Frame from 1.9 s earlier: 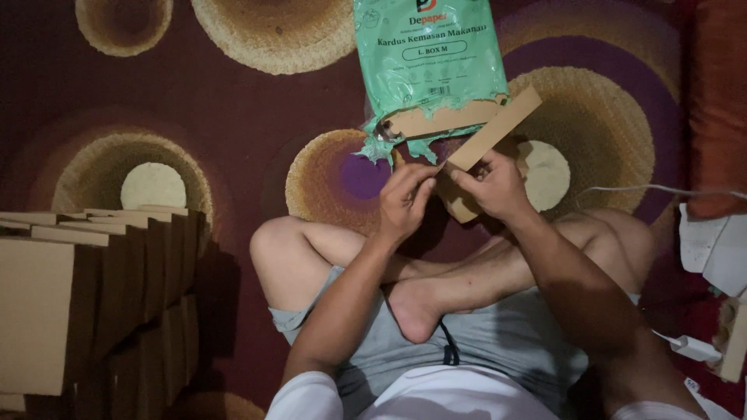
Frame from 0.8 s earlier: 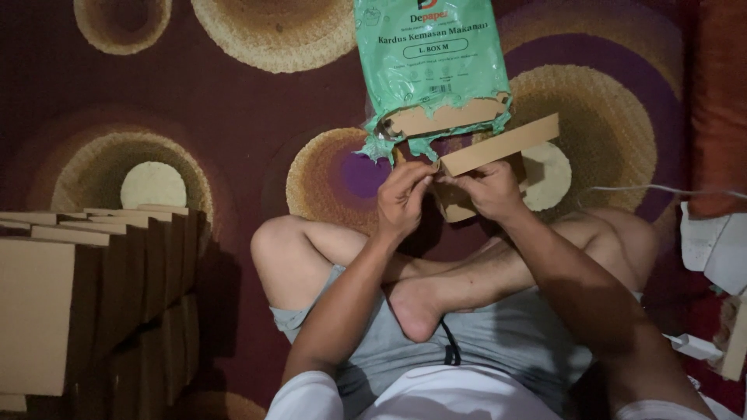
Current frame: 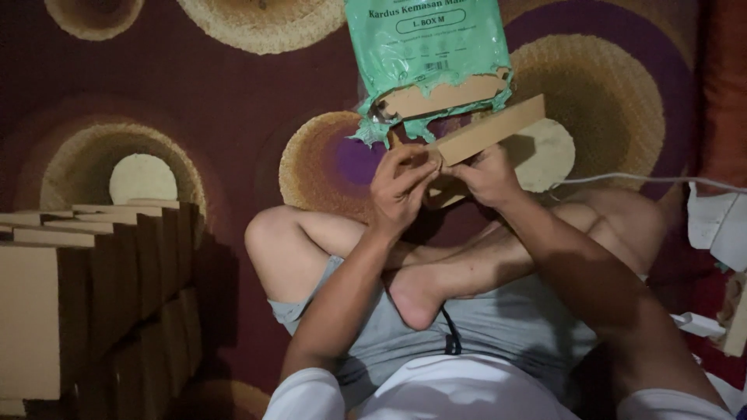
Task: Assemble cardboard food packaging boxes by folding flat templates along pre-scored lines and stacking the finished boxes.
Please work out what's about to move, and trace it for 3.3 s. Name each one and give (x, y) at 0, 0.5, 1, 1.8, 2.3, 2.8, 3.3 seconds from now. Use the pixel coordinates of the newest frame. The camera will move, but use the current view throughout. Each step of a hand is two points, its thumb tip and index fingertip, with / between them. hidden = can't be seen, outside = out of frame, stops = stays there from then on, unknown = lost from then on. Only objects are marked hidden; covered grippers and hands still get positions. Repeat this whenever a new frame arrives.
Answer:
folded brown cardboard box: (481, 146) (469, 133) (456, 132) (440, 103) (437, 106) (429, 107) (428, 107)
left hand: (435, 169)/(436, 164) (441, 166)/(439, 158) (417, 162)/(416, 140) (400, 161)/(382, 121) (419, 168)/(408, 135) (416, 165)/(409, 136) (419, 166)/(410, 141)
right hand: (449, 165)/(446, 149) (439, 161)/(434, 145) (433, 190)/(428, 161) (464, 151)/(483, 93) (453, 166)/(448, 135) (441, 162)/(433, 137) (439, 160)/(430, 136)

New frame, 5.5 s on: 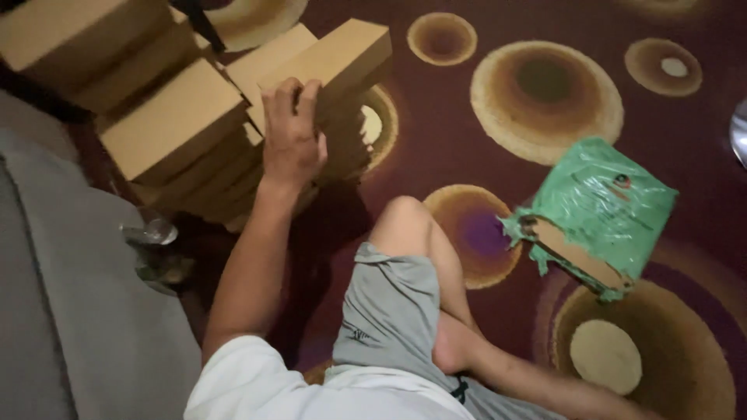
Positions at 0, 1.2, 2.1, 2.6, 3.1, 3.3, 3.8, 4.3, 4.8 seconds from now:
folded brown cardboard box: (327, 70) (275, 60) (273, 58) (272, 54) (304, 62) (304, 62) hidden hidden hidden
left hand: (310, 123)/(319, 84) (313, 76)/(324, 22) (312, 65)/(323, 38) (341, 72)/(323, 26) (341, 129)/(326, 101) (377, 124)/(371, 120) (540, 273)/(564, 262) (560, 250)/(560, 246) (575, 238)/(570, 237)
right hand: (712, 327)/(726, 318) (534, 312)/(538, 300) (537, 309)/(540, 300) (538, 309)/(543, 298) (539, 307)/(542, 294) (545, 302)/(551, 293) (544, 294)/(546, 285) stops

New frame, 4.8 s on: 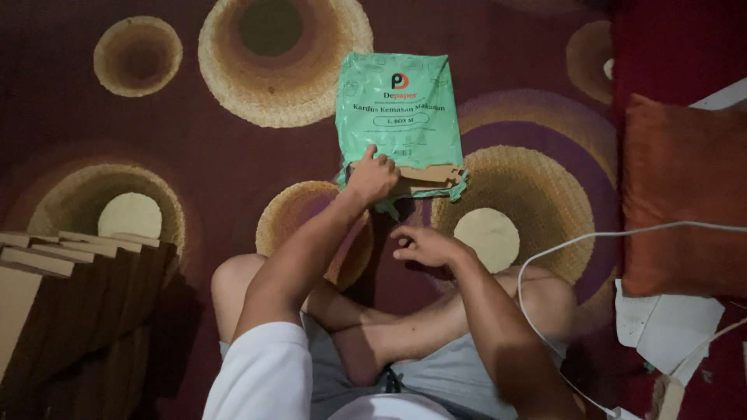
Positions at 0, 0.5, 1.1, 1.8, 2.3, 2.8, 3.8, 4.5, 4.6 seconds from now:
flat brown cardboard box template: (420, 177) (418, 188) (417, 171) (431, 169) (409, 168) (400, 160) (378, 170) (394, 168) (391, 172)
left hand: (395, 174)/(391, 176) (405, 211)/(403, 206) (314, 190)/(328, 172) (363, 228)/(361, 215) (357, 209)/(354, 197) (331, 204)/(343, 204) (361, 217)/(359, 205) (344, 207)/(345, 198) (341, 208)/(341, 206)
right hand: (394, 256)/(393, 238) (387, 264)/(393, 249) (427, 198)/(411, 210) (438, 211)/(439, 198) (439, 192)/(445, 183) (453, 200)/(453, 182) (439, 201)/(438, 181) (445, 199)/(448, 177) (445, 199)/(448, 177)

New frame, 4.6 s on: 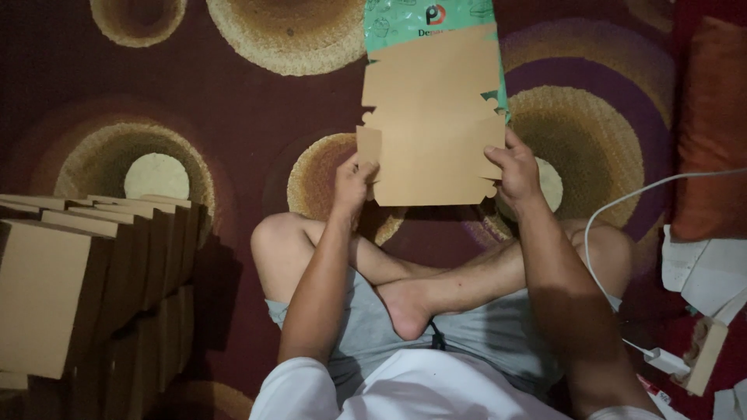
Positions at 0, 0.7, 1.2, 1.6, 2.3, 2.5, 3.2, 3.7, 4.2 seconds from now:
flat brown cardboard box template: (432, 120) (426, 115) (428, 111) (424, 115) (421, 112) (421, 112) (421, 113) (408, 106) (408, 105)
left hand: (377, 162)/(376, 160) (378, 167)/(372, 152) (375, 164)/(377, 155) (389, 171)/(386, 161) (391, 171)/(387, 162) (391, 171)/(387, 162) (390, 171)/(386, 163) (379, 164)/(375, 156) (388, 170)/(382, 162)
right hand: (490, 148)/(492, 124) (479, 152)/(482, 134) (481, 151)/(485, 133) (481, 151)/(484, 131) (480, 151)/(484, 130) (480, 152)/(484, 130) (482, 152)/(484, 130) (475, 155)/(478, 137) (473, 155)/(475, 137)

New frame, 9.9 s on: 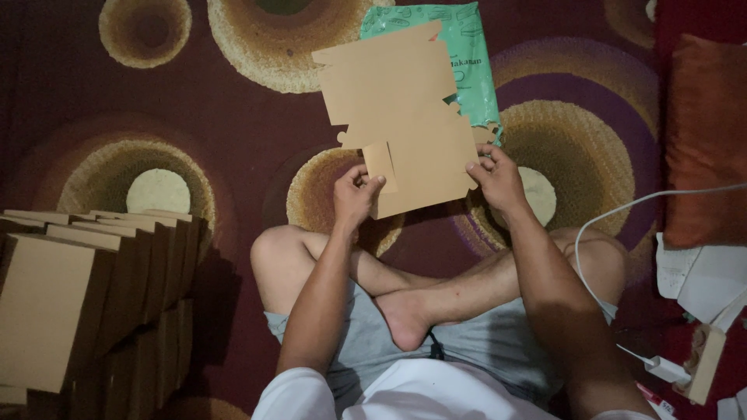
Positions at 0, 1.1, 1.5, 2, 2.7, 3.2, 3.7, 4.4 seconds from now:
flat brown cardboard box template: (399, 119) (399, 119) (402, 108) (397, 108) (415, 123) (417, 121) (418, 117) (419, 114)
right hand: (469, 164)/(472, 148) (469, 165)/(472, 148) (470, 164)/(478, 155) (469, 165)/(474, 153) (484, 161)/(488, 150) (486, 158)/(491, 148) stops

